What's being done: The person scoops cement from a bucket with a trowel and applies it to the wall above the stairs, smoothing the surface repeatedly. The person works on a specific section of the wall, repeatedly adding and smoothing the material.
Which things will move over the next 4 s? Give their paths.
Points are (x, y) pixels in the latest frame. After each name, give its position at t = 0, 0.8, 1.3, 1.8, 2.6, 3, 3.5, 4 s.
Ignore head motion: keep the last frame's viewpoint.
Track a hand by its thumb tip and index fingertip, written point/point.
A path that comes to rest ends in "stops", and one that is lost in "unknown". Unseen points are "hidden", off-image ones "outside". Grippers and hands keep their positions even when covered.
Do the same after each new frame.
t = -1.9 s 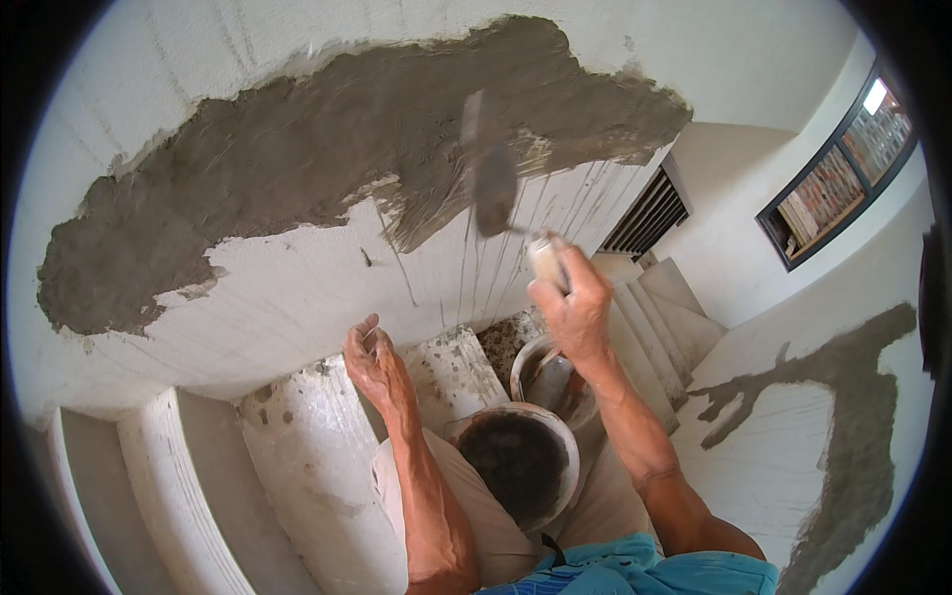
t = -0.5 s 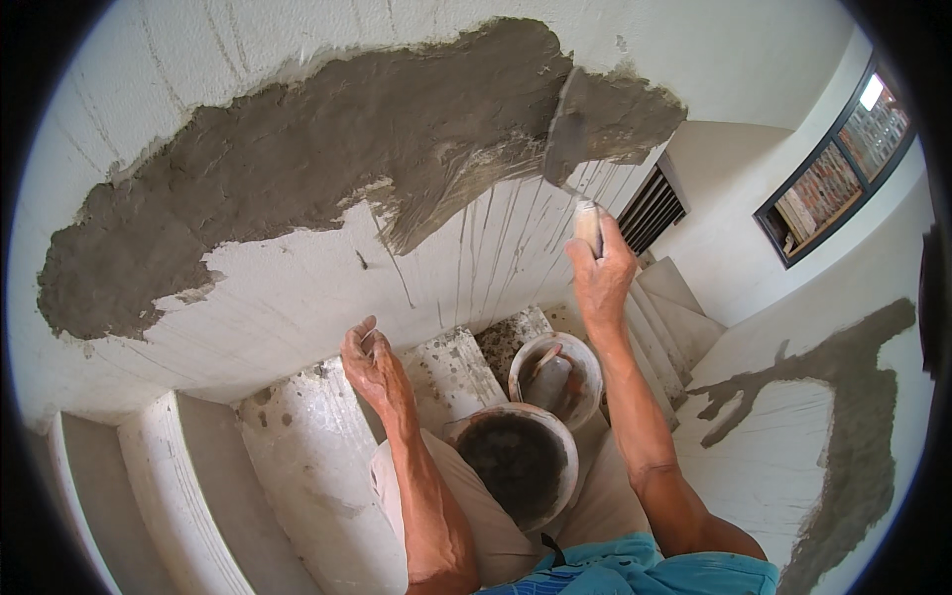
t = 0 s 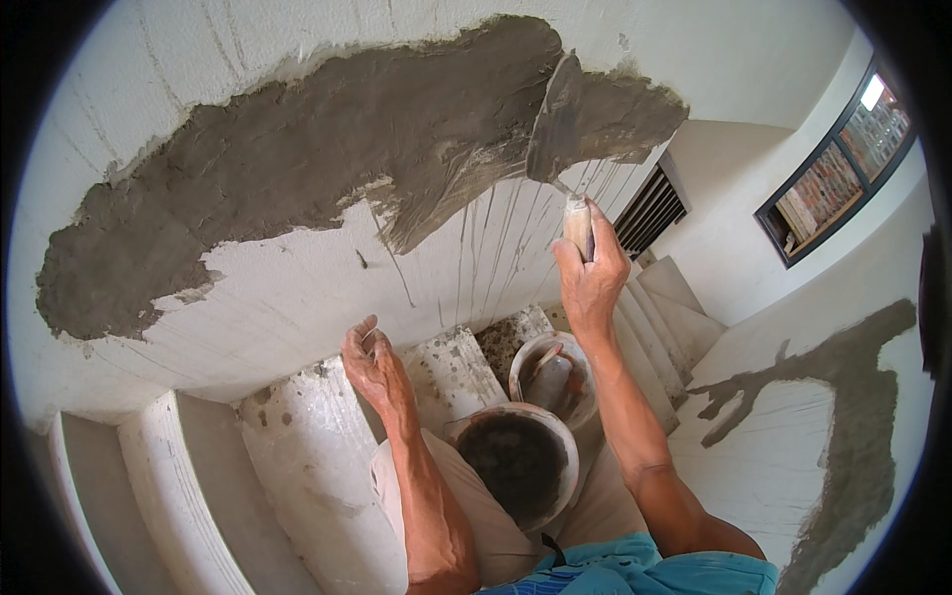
steel trowel with wooden handle: (553, 149) (551, 144) (555, 142) (554, 155) (522, 165) (545, 145) (513, 211) (525, 208)
right hand: (568, 243)/(585, 203) (570, 236)/(586, 195) (572, 231)/(589, 188) (569, 247)/(585, 205) (560, 251)/(571, 206) (561, 235)/(580, 190) (539, 294)/(546, 259) (525, 287)/(537, 271)

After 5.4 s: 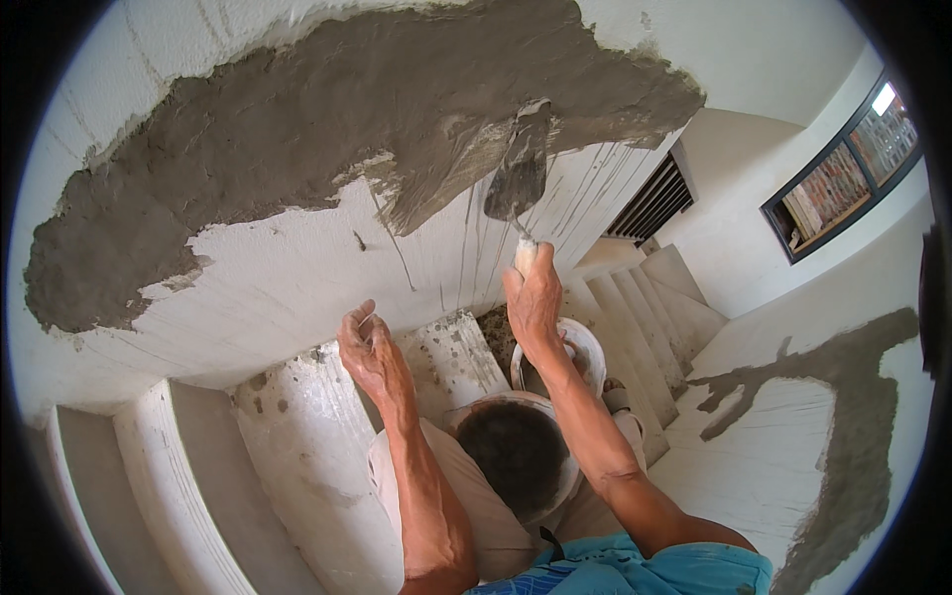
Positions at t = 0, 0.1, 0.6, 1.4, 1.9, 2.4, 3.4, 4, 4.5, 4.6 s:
steel trowel with wooden handle: (516, 186) (516, 197) (491, 188) (471, 182) (484, 189) (500, 213) (536, 176) (486, 190) (520, 175) (503, 179)
right hand: (512, 270)/(531, 255) (519, 282)/(536, 267) (506, 273)/(519, 259) (484, 271)/(502, 249) (498, 283)/(514, 262) (508, 297)/(525, 278) (529, 261)/(539, 248) (495, 276)/(510, 260) (518, 265)/(532, 253) (511, 265)/(523, 251)

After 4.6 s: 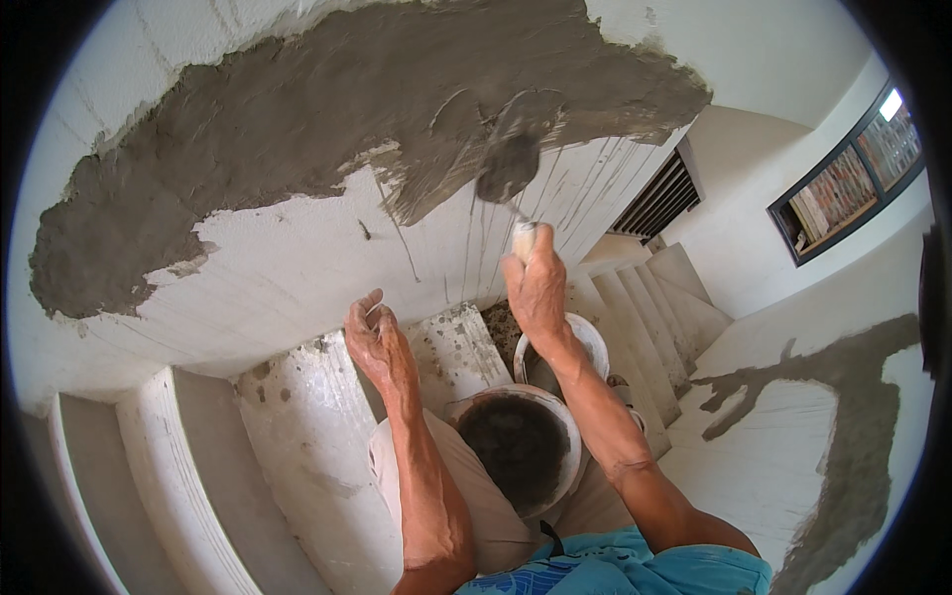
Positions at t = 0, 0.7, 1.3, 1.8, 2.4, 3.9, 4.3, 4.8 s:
steel trowel with wooden handle: (509, 171) (476, 205) (459, 203) (435, 224) (484, 171) (541, 170) (508, 166) (492, 199)
right hand: (515, 257)/(527, 244) (503, 283)/(514, 267) (488, 281)/(501, 264) (487, 293)/(497, 275) (506, 264)/(517, 246) (523, 257)/(533, 245) (498, 255)/(515, 240) (488, 283)/(508, 269)

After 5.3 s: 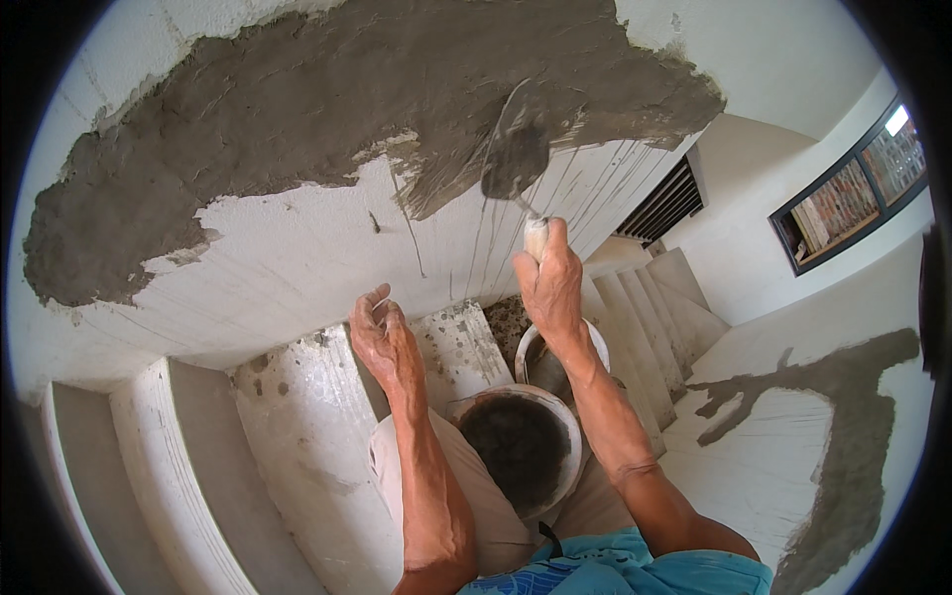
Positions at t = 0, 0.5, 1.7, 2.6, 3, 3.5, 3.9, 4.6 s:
steel trowel with wooden handle: (516, 167) (520, 174) (529, 166) (511, 184) (523, 180) (512, 213) (517, 179) (475, 253)
right hand: (526, 254)/(541, 238) (517, 260)/(535, 246) (528, 254)/(542, 242) (545, 261)/(558, 244) (542, 266)/(559, 250) (532, 291)/(550, 276) (526, 269)/(545, 253) (515, 317)/(527, 301)

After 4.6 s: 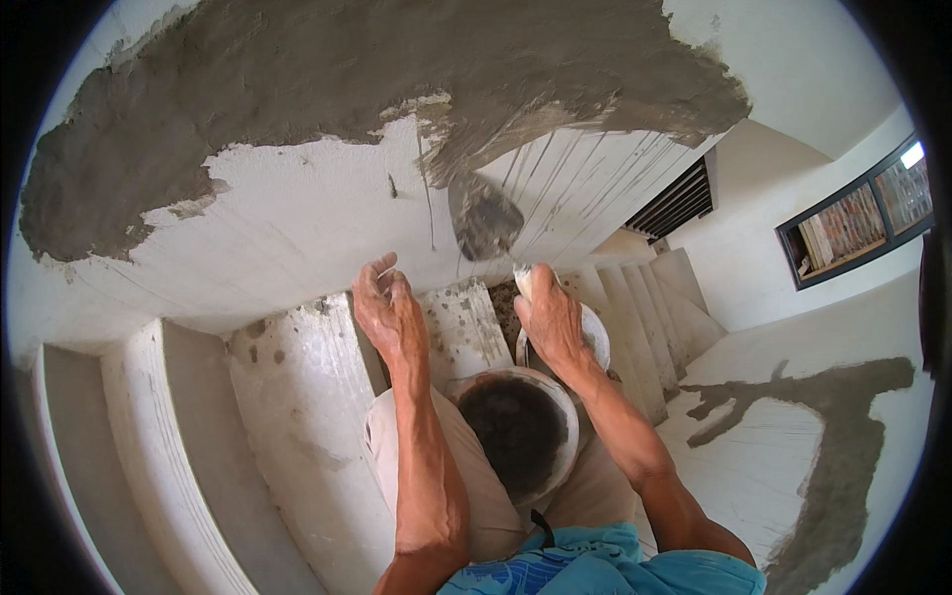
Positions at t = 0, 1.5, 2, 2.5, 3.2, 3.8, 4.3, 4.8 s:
steel trowel with wooden handle: (488, 231) (512, 178) (500, 201) (552, 345) (528, 430) (521, 422) stops
left hand: (396, 278)/(392, 258) (394, 277)/(392, 262) (388, 275)/(385, 259) (384, 268)/(370, 254) (395, 259)/(379, 248) (387, 270)/(376, 249) (402, 261)/(386, 244) (387, 267)/(378, 248)
right hand: (524, 299)/(537, 283) (534, 257)/(550, 240) (535, 275)/(549, 256) (605, 391)/(591, 364) (581, 444)/(577, 431) (546, 450)/(551, 452) (538, 442)/(534, 433) (547, 462)/(544, 447)

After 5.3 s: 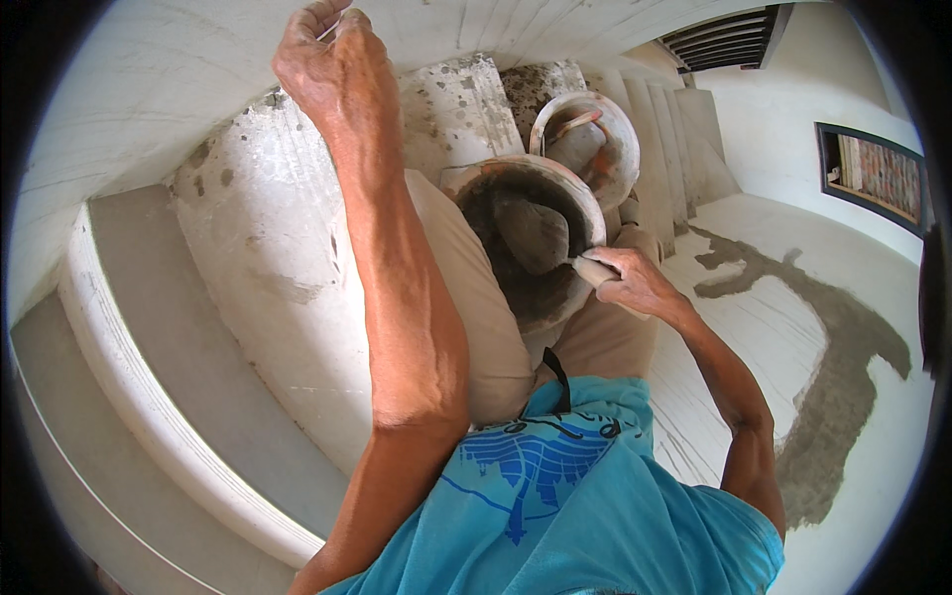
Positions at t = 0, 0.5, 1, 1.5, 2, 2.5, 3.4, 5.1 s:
steel trowel with wooden handle: (541, 241) (580, 236) (611, 40) outside outside outside outside outside
left hand: (352, 19)/outside (355, 27)/(342, 12) (337, 29)/(334, 14) (334, 35)/(330, 17) (334, 34)/(332, 20) (336, 25)/(328, 19) stops
right hand: (605, 292)/(589, 257) (614, 306)/(604, 279) (616, 166)/(556, 121) (606, 78)/(558, 37) (565, 31)/(557, 1) (529, 17)/outside (519, 43)/(552, 17) (519, 50)/(546, 25)

